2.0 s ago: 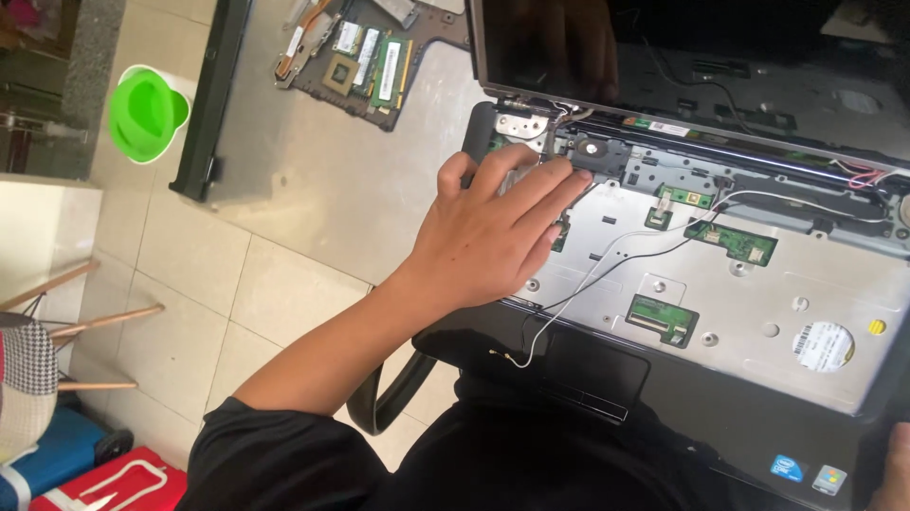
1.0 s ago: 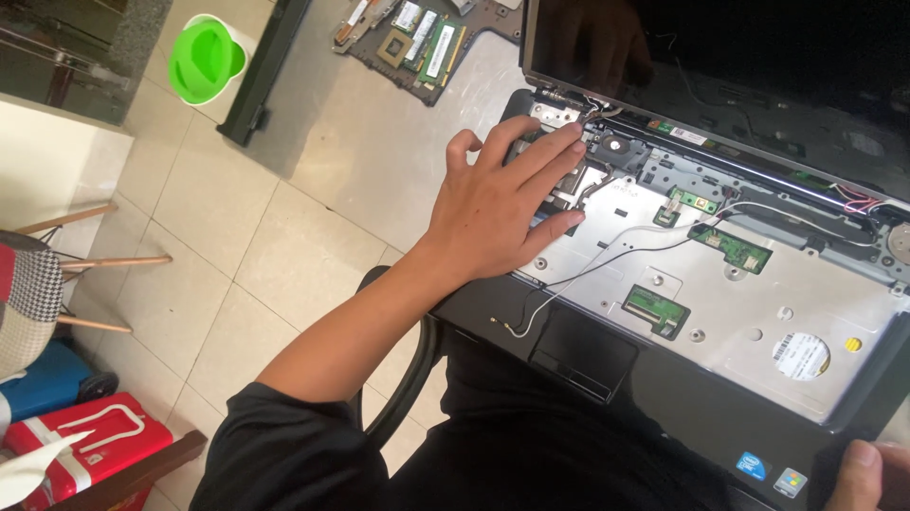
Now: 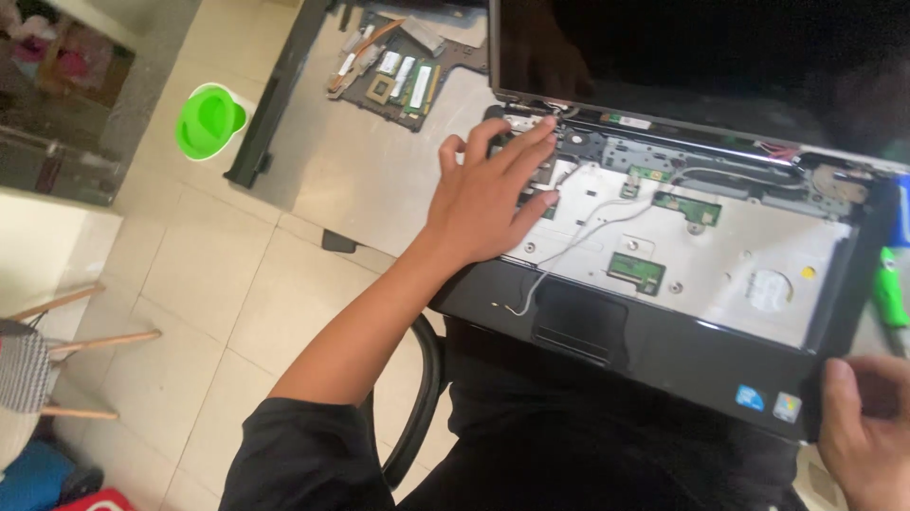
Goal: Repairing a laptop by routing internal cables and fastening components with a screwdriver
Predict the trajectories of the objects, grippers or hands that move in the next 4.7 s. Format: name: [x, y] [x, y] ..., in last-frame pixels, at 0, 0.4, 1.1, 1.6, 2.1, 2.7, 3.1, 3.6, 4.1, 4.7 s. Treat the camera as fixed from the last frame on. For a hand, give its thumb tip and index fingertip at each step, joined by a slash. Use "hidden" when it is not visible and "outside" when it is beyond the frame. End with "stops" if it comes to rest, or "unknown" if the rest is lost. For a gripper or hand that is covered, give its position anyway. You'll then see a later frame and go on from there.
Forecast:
black and white antenna wires: [647, 203] [647, 203] [636, 195] [675, 173] [744, 108] [763, 40] outside [882, 104] [871, 114] [858, 142]
left hand: [551, 193]/[549, 140] [551, 195]/[542, 146] [618, 228]/[611, 191] [645, 197]/[638, 188] [729, 116]/[739, 130] [746, 21]/[735, 51] unknown
right hand: [838, 366]/[842, 369] [826, 378]/[837, 361] [825, 376]/[828, 369] [837, 382]/[844, 374] [708, 264]/[688, 231] [677, 171]/[680, 144] [690, 187]/[689, 190] [723, 141]/[738, 133] [762, 127]/[792, 130] [733, 149]/[755, 147]

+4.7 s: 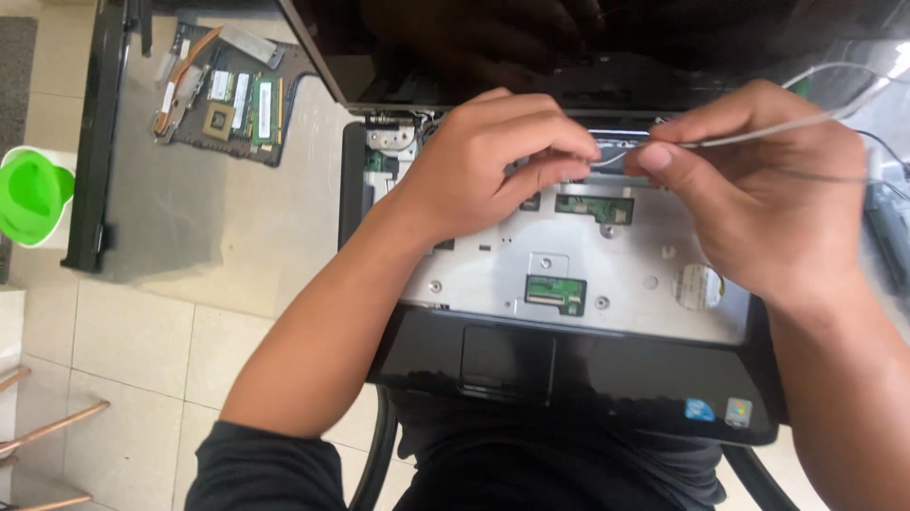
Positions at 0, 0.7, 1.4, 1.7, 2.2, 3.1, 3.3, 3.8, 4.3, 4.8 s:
black and white antenna wires: [782, 128] [737, 140] [739, 292] [746, 269] [720, 258] [580, 183] [580, 189] [591, 242] [622, 267] [626, 254]
left hand: [589, 166]/[589, 163] [578, 178]/[557, 188] [584, 238]/[559, 201] [593, 231]/[581, 203] [585, 212]/[546, 223] [495, 195]/[454, 207] [480, 179]/[449, 201] [593, 267]/[555, 256] [631, 172]/[693, 129] [652, 167]/[677, 137]
right hand: [639, 146]/[664, 141] [606, 182]/[615, 174] [609, 233]/[587, 222] [588, 215]/[591, 203] [589, 227]/[595, 209] [730, 143]/[750, 133] [739, 141]/[746, 132] [736, 112]/[750, 147] [735, 126]/[742, 145] [732, 139]/[748, 149]

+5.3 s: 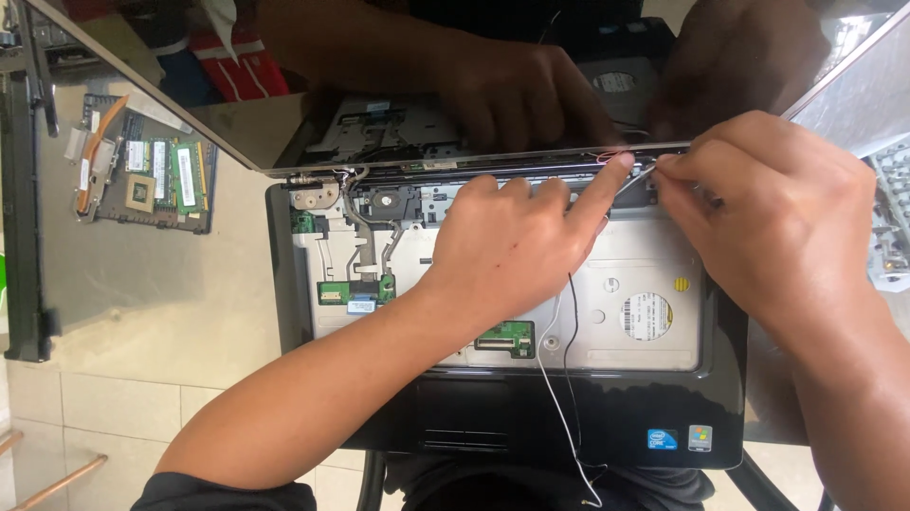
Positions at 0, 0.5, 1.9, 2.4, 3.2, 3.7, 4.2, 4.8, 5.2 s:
black and white antenna wires: [563, 301] [561, 300] [550, 301] [537, 298] [520, 300] [491, 310] [500, 318] stops
left hand: [580, 203]/[619, 154] [581, 205]/[611, 167] [534, 209]/[614, 173] [531, 204]/[613, 185] [528, 200]/[550, 214] [541, 187]/[558, 202] [534, 178]/[551, 212] [532, 176]/[543, 210] [546, 171]/[565, 199]
right hand: [664, 151]/[674, 171] [674, 135]/[677, 167] [656, 187]/[663, 182] [658, 202]/[658, 173] [652, 208]/[656, 175] [643, 200]/[652, 169] [642, 213]/[663, 178] [657, 195]/[660, 172] [654, 218]/[660, 170]

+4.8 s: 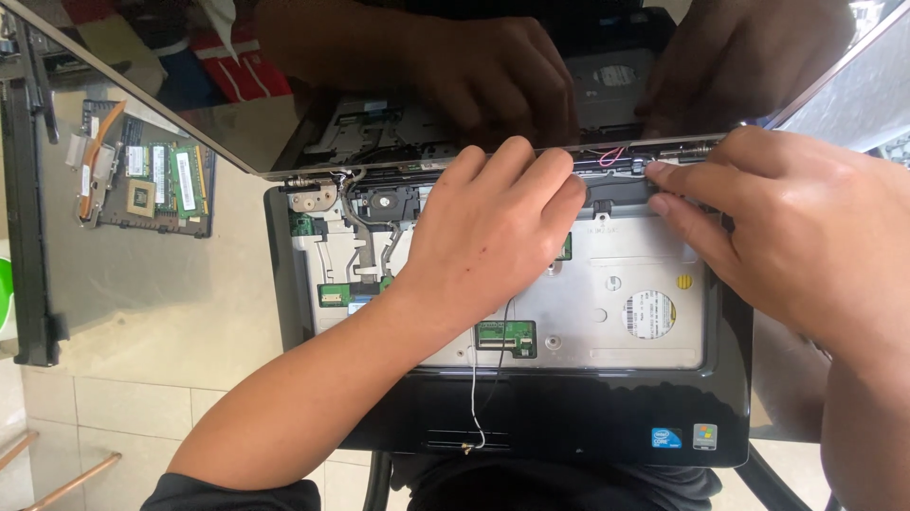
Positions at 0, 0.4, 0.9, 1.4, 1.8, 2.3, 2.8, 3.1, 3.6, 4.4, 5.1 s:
black and white antenna wires: [495, 321] [495, 320] [493, 341] [491, 332] [477, 324] [467, 324] [464, 323] [463, 325] [572, 175] [580, 173] [551, 176]
left hand: [530, 176]/[541, 210] [544, 170]/[564, 198] [556, 177]/[568, 195] [519, 189]/[544, 209] [508, 178]/[543, 176] [547, 167]/[543, 199] [550, 172]/[555, 190] [558, 181]/[558, 186] [530, 177]/[514, 220] [500, 190]/[505, 227] [471, 226]/[481, 236]
right hand: [659, 191]/[661, 168] [655, 215]/[662, 166] [647, 212]/[653, 182] [646, 225]/[649, 174] [652, 221]/[647, 176] [646, 221]/[642, 176] [658, 211]/[662, 176] [656, 207]/[660, 166] [621, 220]/[631, 183] [636, 209]/[654, 172] [579, 244]/[607, 179]

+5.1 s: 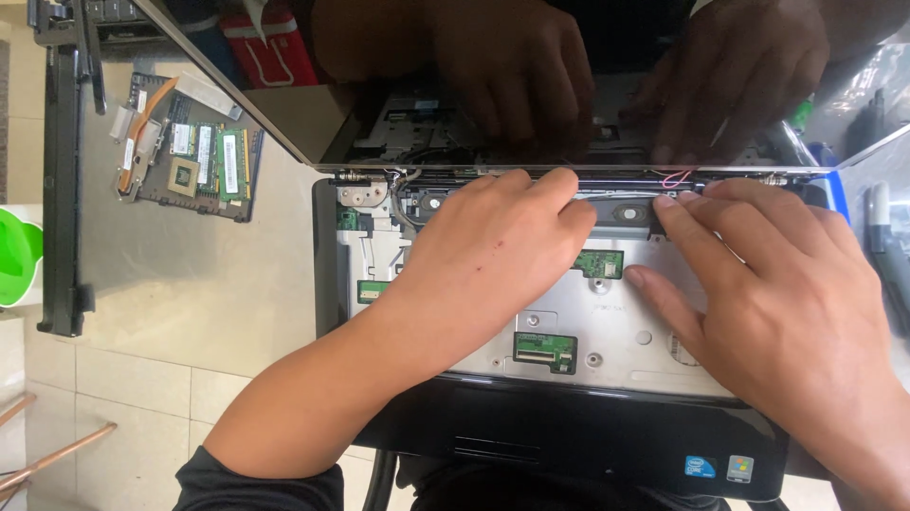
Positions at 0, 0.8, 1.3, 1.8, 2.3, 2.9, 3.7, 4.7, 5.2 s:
black and white antenna wires: [611, 194] [606, 185] [603, 186] [600, 187] [610, 193] [608, 191] [585, 182] [585, 188] [577, 193]
left hand: [521, 237]/[534, 248] [540, 196]/[540, 236] [520, 205]/[539, 225] [524, 211]/[540, 232] [496, 211]/[536, 235] [495, 227]/[526, 230] [521, 217]/[529, 232] [513, 219]/[526, 254] [513, 235]/[526, 243]
right hand: [632, 265]/[670, 203] [604, 262]/[639, 201] [609, 260]/[648, 194] [613, 256]/[643, 193] [673, 250]/[713, 199] [676, 264]/[724, 200] [595, 279]/[618, 200] stops

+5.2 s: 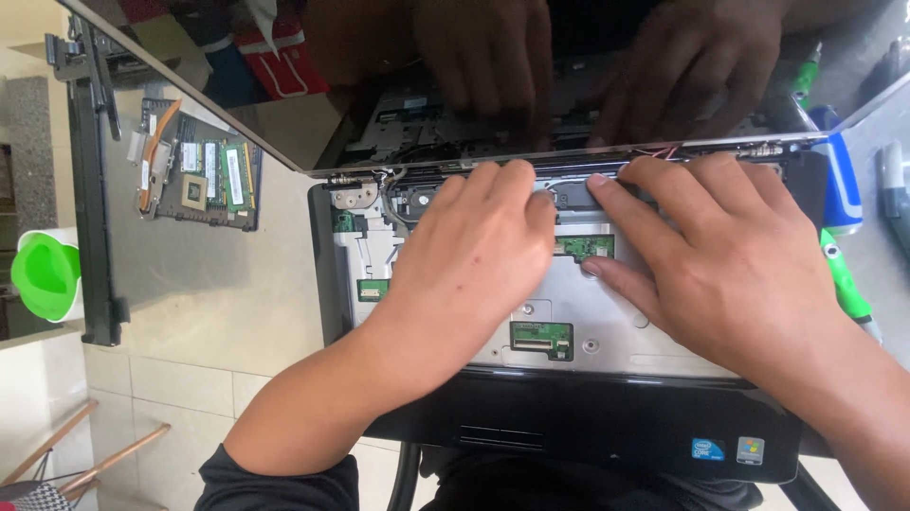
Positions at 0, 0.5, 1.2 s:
left hand: [500, 226]/[513, 234] [507, 229]/[526, 209] [513, 222]/[518, 213]
right hand: [587, 261]/[603, 186] [589, 264]/[605, 187] [631, 275]/[627, 207]

